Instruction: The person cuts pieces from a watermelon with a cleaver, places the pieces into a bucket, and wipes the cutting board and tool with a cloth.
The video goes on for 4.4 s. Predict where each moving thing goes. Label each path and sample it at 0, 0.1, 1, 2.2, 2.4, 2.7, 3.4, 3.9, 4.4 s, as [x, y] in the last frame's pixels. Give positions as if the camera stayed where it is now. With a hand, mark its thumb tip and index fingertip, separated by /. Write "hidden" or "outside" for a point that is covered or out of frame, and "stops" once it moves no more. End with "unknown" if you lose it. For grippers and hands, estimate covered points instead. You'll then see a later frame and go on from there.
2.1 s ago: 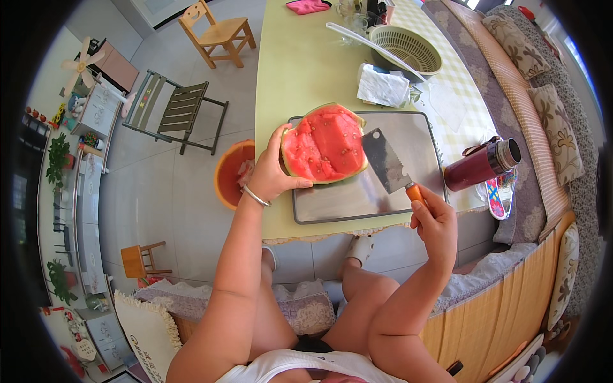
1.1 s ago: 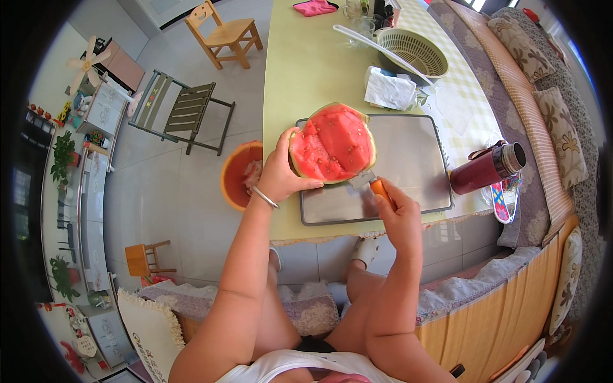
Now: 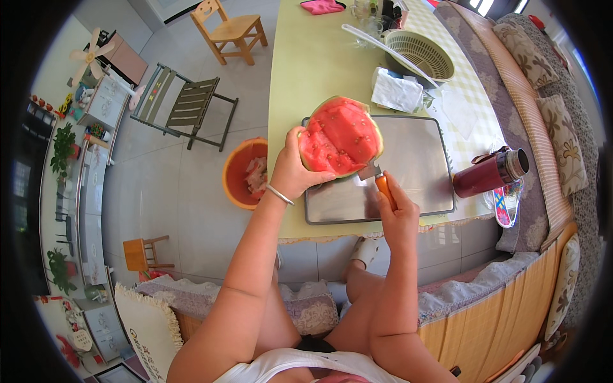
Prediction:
cleaver with orange handle: [370, 170] [369, 170] [367, 170] [375, 143] [395, 140] stops
red watermelon slice: hidden hidden hidden [333, 137] [334, 134] [337, 138] [338, 123] [318, 111] [290, 287]
left hand: [333, 175]/[305, 128] [335, 175]/[306, 129] [333, 172]/[304, 128] [317, 153]/[295, 117] [315, 144]/[321, 110] [314, 134]/[330, 119] [321, 127]/[316, 119] [291, 120]/[290, 113] [275, 259]/[285, 240]
right hand: [380, 193]/[387, 173] [378, 194]/[386, 173] [374, 196]/[382, 173] [383, 188]/[394, 169] [394, 180]/[406, 163] [396, 177]/[408, 163] [391, 177]/[402, 163] [393, 177]/[404, 161] [396, 177]/[409, 162]

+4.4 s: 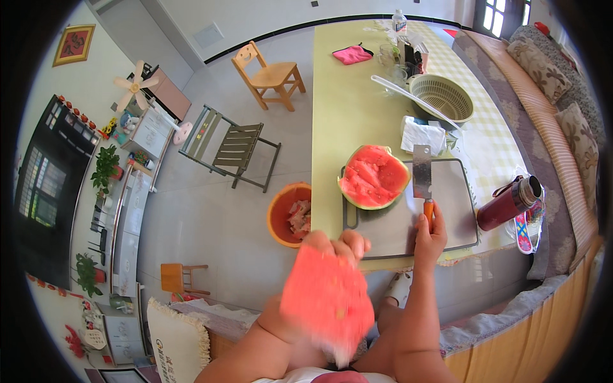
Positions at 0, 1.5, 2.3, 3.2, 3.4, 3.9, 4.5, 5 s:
red watermelon slice: [327, 300] [332, 341] [324, 326] [324, 202] [321, 205] [329, 206] [338, 212] [335, 211]
left hand: [317, 274]/[325, 262] [336, 333]/[317, 318] [334, 311]/[319, 294] [331, 224]/[325, 189] [327, 224]/[321, 192] [333, 223]/[330, 195] [340, 230]/[337, 197] [338, 228]/[334, 194]
right hand: [423, 216]/[433, 202] [425, 216]/[435, 203] [425, 213]/[434, 200] [428, 209]/[431, 202] [426, 212]/[430, 205] [428, 212]/[430, 205] [432, 215]/[434, 210] [433, 219]/[437, 218]

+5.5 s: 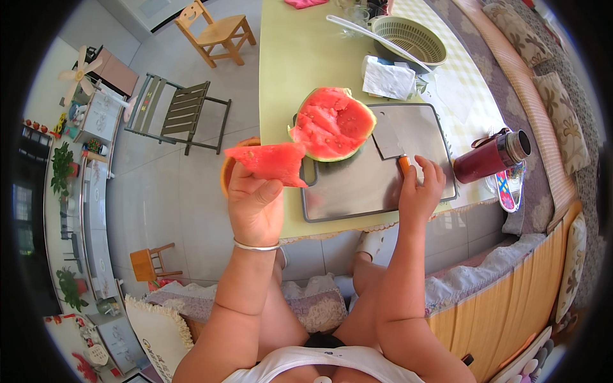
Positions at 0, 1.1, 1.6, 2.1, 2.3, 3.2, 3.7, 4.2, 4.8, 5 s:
red watermelon slice: [271, 162] [275, 159] [249, 285] [233, 358] [230, 354] [279, 167] [284, 161] [289, 155] [300, 165] [295, 158]
left hand: [273, 184]/[263, 147] [280, 182]/[269, 144] [254, 269]/[250, 252] [225, 366]/[238, 359] [236, 361]/[242, 350] [297, 184]/[276, 157] [298, 177]/[281, 157] [297, 179]/[289, 147] [299, 179]/[284, 140] [292, 177]/[281, 141]
right hand: [414, 167]/[416, 160] [388, 167]/[385, 161] [388, 169]/[385, 161] [388, 166]/[382, 161] [388, 167]/[382, 162] [386, 166]/[382, 160] [382, 168]/[377, 164] stops

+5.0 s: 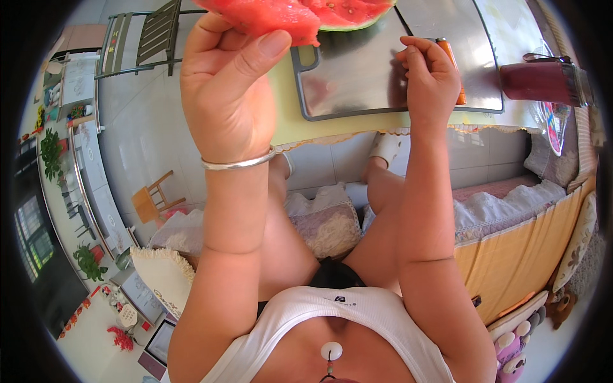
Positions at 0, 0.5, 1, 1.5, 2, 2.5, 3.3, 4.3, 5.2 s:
red watermelon slice: [268, 13] [252, 8] [267, 14] [286, 22] [282, 27] [314, 63] [290, 38] [247, 285] [295, 377]
left hand: [265, 44]/outside [251, 44]/outside [282, 53]/outside [305, 48]/[273, 10] [302, 46]/[278, 17] [319, 76]/[305, 65] [303, 59]/[275, 34] [279, 249]/[183, 226] outside/[222, 359]

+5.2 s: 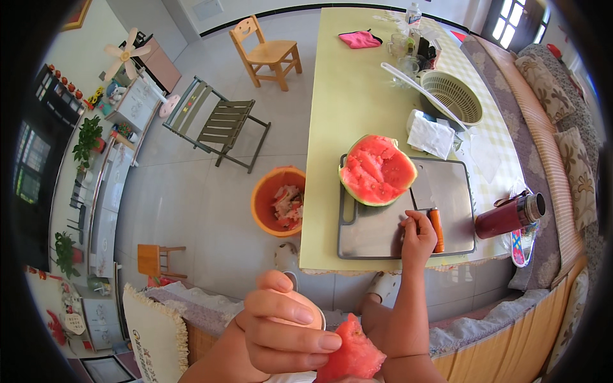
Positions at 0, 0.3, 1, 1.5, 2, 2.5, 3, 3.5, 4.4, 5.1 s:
red watermelon slice: [351, 353] [354, 353] [331, 201] [286, 184] [271, 180] [280, 179] [287, 179] [290, 179] [285, 176] [292, 181]
white paper tissue: hidden hidden hidden hidden hidden hidden hidden [456, 127] [472, 187] [366, 232]
left hand: [319, 377]/[300, 358] [319, 372]/[302, 357] [325, 215]/[322, 196] [280, 194]/[281, 181] [262, 190]/[264, 176] [272, 189]/[275, 173] [277, 190]/[281, 174] [279, 190]/[286, 178] [276, 184]/[282, 173] [281, 190]/[287, 178]
right hand: [411, 219]/[408, 214] [411, 219]/[408, 214] [413, 219]/[409, 213] [438, 164]/[435, 154] [427, 136]/[407, 126] [446, 115]/[446, 113] [448, 148]/[447, 147] [457, 120]/[456, 113] [491, 184]/[501, 180] [361, 246]/[364, 235]

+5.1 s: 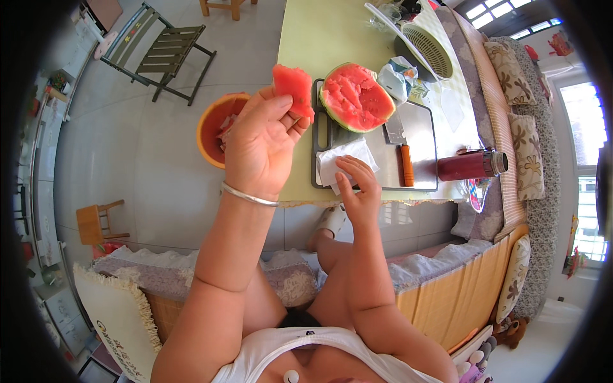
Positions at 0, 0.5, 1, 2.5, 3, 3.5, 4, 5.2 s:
cleaver with orange handle: [396, 135] [396, 135] [396, 135] [396, 135] [396, 135] [396, 135] [396, 135] [394, 116]
red watermelon slice: [293, 90] [334, 116] [342, 126] [410, 330] hidden hidden hidden hidden
white paper tissue: [343, 161] [347, 157] [359, 154] [358, 156] [374, 158] [353, 156] [342, 142] [356, 134]
left hand: [280, 100]/[284, 88] [319, 122]/[326, 110] [330, 131]/[336, 114] [379, 349]/[370, 350] [378, 187]/[378, 153] [344, 159]/[351, 150] [335, 147]/[339, 135] [343, 138]/[345, 130]
right hand: [338, 175]/[341, 163] [329, 169]/[337, 155] [356, 159]/[361, 157] [361, 161]/[359, 152] [378, 157]/[381, 146] [394, 156]/[394, 152] [408, 161]/[409, 154] [387, 161]/[400, 139]

